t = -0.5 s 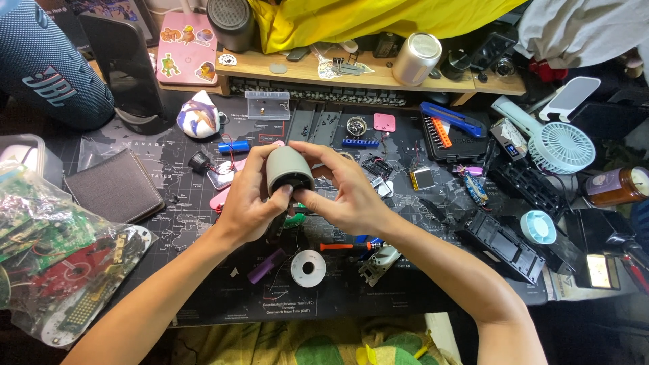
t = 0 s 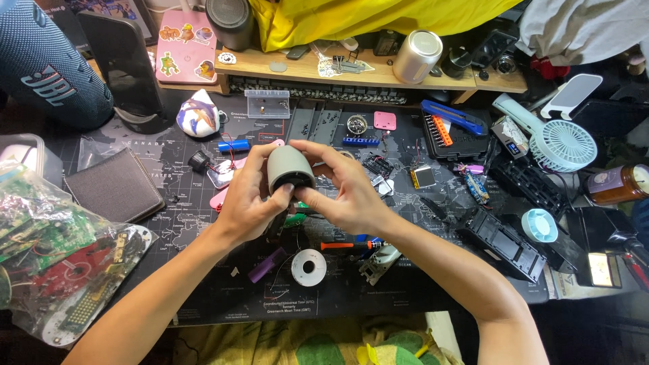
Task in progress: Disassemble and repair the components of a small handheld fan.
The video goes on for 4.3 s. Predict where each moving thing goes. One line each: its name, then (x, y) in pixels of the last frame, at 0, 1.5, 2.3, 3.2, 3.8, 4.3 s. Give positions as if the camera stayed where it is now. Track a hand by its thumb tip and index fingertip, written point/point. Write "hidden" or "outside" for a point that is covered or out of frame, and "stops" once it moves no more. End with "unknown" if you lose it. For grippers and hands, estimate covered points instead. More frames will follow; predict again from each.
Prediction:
gray-green handheld fan: (289, 175) (289, 180) (303, 161) (300, 159) stops
left hand: (287, 188)/(284, 155) (289, 196)/(284, 161) (288, 187)/(308, 150) (285, 177)/(305, 173) stops
right hand: (293, 194)/(292, 141) (295, 198)/(292, 148) (320, 158)/(319, 111) (316, 169)/(323, 112) (346, 144)/(331, 107) (352, 144)/(331, 109)

